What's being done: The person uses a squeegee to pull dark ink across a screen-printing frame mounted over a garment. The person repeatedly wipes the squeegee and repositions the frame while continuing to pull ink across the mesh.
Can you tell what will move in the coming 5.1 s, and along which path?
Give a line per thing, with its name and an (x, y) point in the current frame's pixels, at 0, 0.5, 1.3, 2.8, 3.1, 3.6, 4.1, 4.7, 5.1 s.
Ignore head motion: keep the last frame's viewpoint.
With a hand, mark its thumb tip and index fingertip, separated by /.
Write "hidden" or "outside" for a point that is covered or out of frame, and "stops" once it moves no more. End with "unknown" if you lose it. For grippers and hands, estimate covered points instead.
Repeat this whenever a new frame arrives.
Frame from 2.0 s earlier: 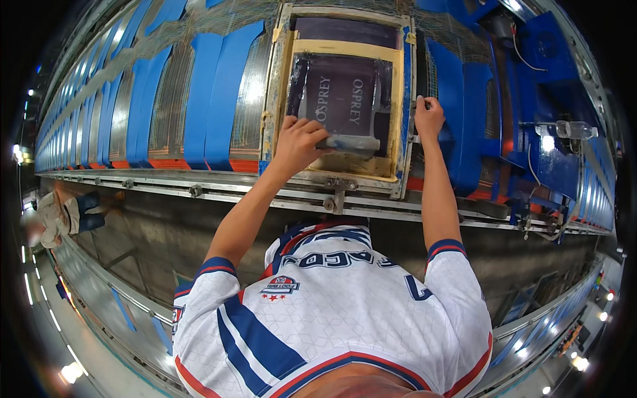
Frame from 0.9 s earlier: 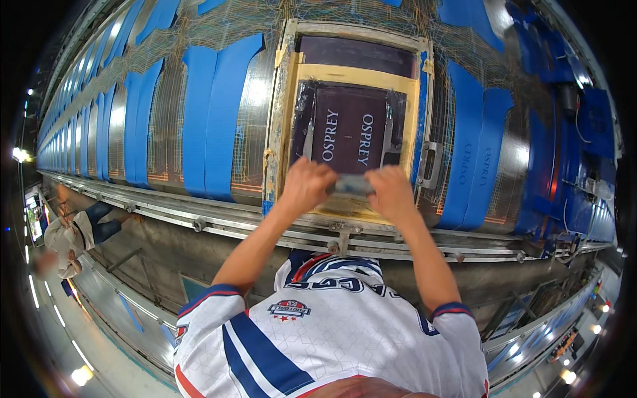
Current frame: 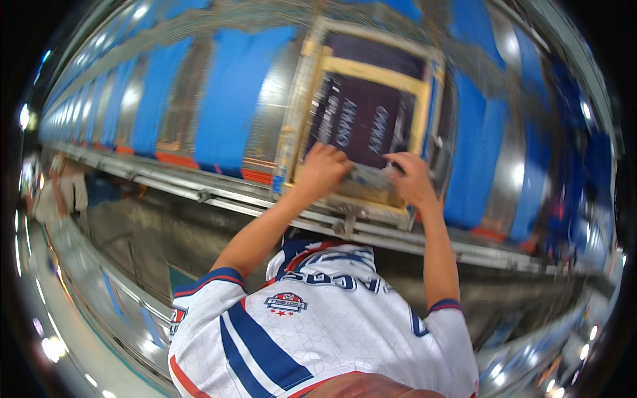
grey squeegee: (362, 176) (376, 175) (250, 150) (261, 123) (270, 100) (255, 146) (216, 134) (174, 142) (199, 68)
OSPREY screen-printing frame: (362, 121) (368, 125) (260, 98) (264, 97) (270, 98) (259, 95) (223, 82) (186, 79) (191, 82)
left hand: (340, 180)/(349, 167) (368, 182)/(366, 168) (243, 166)/(241, 164) (247, 123)/(251, 119) (256, 104)/(258, 97) (239, 145)/(244, 140) (203, 138)/(209, 128) (162, 149)/(168, 138) (189, 74)/(193, 66)
right hand: (383, 174)/(391, 158) (453, 139)/(455, 145) (357, 110)/(363, 113) (345, 112)/(348, 116) (348, 113)/(351, 119) (347, 110)/(350, 115) (310, 97)/(316, 99) (251, 83)/(258, 84) (252, 85)/(259, 89)

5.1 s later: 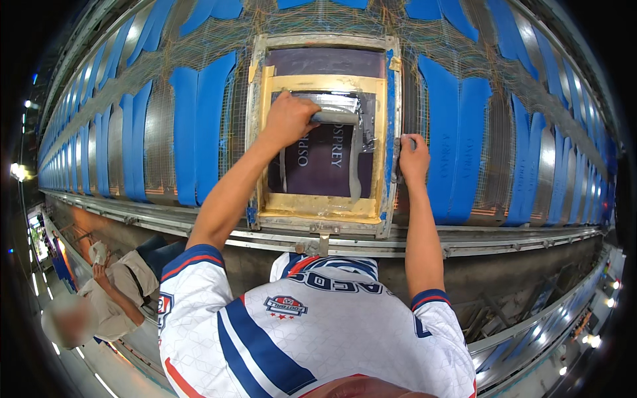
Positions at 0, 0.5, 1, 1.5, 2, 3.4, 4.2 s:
grey squeegee: (328, 115) (328, 174) (328, 97) (330, 197) (222, 186) (225, 169) (224, 183)
OSPREY screen-printing frame: (322, 134) (323, 134) (323, 135) (322, 135) (219, 133) (231, 131) (223, 132)
left hand: (312, 123)/(315, 112) (308, 180)/(314, 170) (317, 103)/(320, 90) (312, 202)/(319, 192) (210, 196)/(212, 183) (213, 174)/(214, 164) (213, 189)/(215, 180)
right hand: (403, 136)/(405, 137) (406, 134)/(406, 137) (405, 133)/(407, 135) (412, 127)/(412, 126) (293, 121)/(297, 122) (296, 125)/(302, 128) (305, 120)/(311, 120)

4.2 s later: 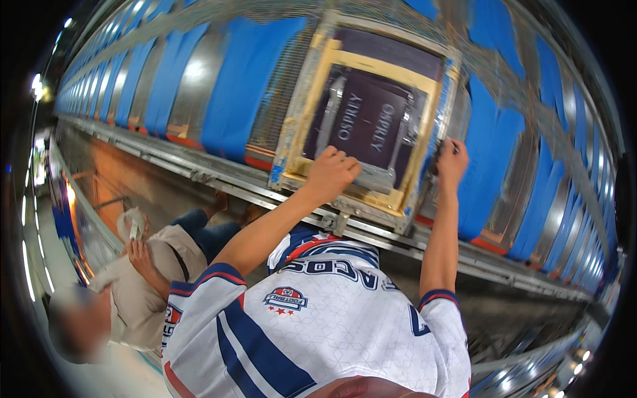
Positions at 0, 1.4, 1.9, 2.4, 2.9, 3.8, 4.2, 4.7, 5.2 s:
grey squeegee: (364, 174) (267, 56) (243, 137) (267, 68) (236, 137) (213, 136) (218, 144) (247, 129) (182, 118)
OSPREY screen-printing frame: (368, 117) (266, 94) (266, 92) (269, 96) (263, 83) (260, 74) (257, 80) (264, 86) (198, 79)
left hand: (344, 176)/(355, 168) (254, 65)/(259, 53) (231, 137)/(237, 126) (252, 76)/(260, 65) (218, 144)/(227, 127) (201, 137)/(210, 127) (201, 147)/(212, 133) (237, 135)/(241, 125) (175, 123)/(176, 114)
right hand: (449, 141)/(448, 141) (329, 99)/(334, 104) (330, 96)/(333, 101) (332, 98)/(337, 102) (313, 91)/(317, 92) (298, 90)/(301, 92) (299, 96)/(301, 97) (336, 83)/(337, 88) (246, 74)/(253, 76)

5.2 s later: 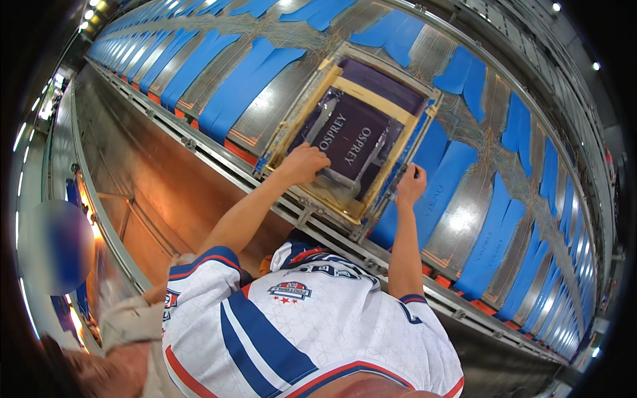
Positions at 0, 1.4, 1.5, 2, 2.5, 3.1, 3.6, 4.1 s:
grey squeegee: (332, 176) (358, 103) (358, 110) (352, 118) (324, 170) (314, 170) (308, 170) (351, 114)
OSPREY screen-printing frame: (350, 136) (339, 133) (339, 133) (339, 133) (339, 133) (336, 129) (340, 125) (339, 135)
left hand: (318, 176)/(326, 167) (346, 104)/(349, 97) (342, 112)/(347, 105) (338, 120)/(340, 112) (311, 164)/(316, 157) (294, 171)/(304, 163) (285, 172)/(296, 163) (334, 113)/(340, 108)
right hand: (412, 166)/(411, 168) (363, 113)/(373, 112) (361, 123)/(369, 120) (357, 132)/(364, 128) (329, 176)/(339, 171) (400, 153)/(398, 160) (393, 151)/(392, 158) (402, 158)/(400, 167)

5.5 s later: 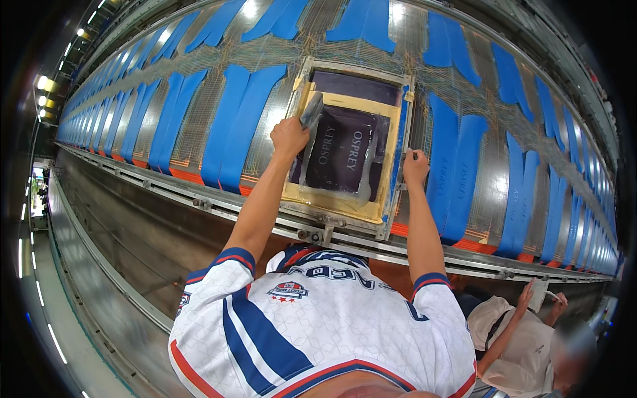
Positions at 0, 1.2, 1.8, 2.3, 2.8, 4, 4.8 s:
grey squeegee: (310, 114) (340, 189) (356, 118) (340, 197) (348, 131) (338, 189) (342, 170)
left hand: (307, 130)/(295, 128) (325, 188)/(327, 180) (342, 124)/(341, 117) (319, 202)/(324, 192) (332, 135)/(334, 124) (322, 191)/(322, 180) (328, 172)/(325, 164)
right hand: (408, 148)/(407, 155) (354, 195)/(356, 184) (364, 131)/(370, 123) (398, 153)/(408, 150) (411, 150)/(413, 156) (411, 147)/(412, 152) (357, 178)/(360, 168)

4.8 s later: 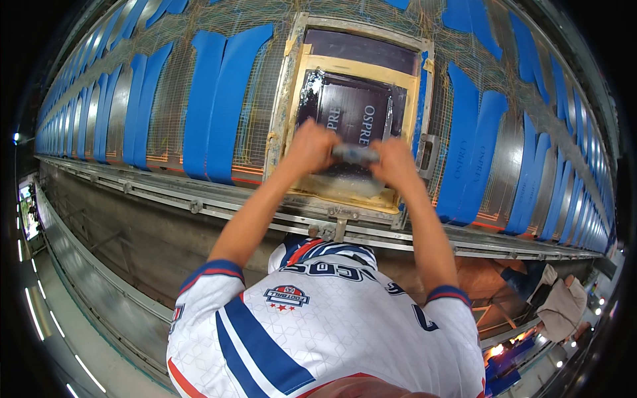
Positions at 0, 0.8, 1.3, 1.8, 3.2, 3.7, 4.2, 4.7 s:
grey squeegee: (352, 154) (361, 83) (351, 174) (353, 178) (351, 72) (335, 170) (354, 64) (334, 166)
OSPREY screen-printing frame: (350, 117) (350, 117) (350, 117) (355, 117) (338, 113) stops
left hand: (336, 157)/(332, 148) (347, 94)/(343, 79) (331, 180)/(331, 169) (326, 182)/(332, 170) (333, 79)/(334, 64) (320, 172)/(318, 160) (340, 75)/(337, 56) (321, 166)/(318, 156)
right hand: (369, 162)/(372, 150) (374, 102)/(379, 89) (405, 141)/(416, 132) (438, 122)/(438, 128) (364, 85)/(373, 77) (352, 177)/(354, 164) (366, 79)/(374, 70) (350, 171)/(355, 157)

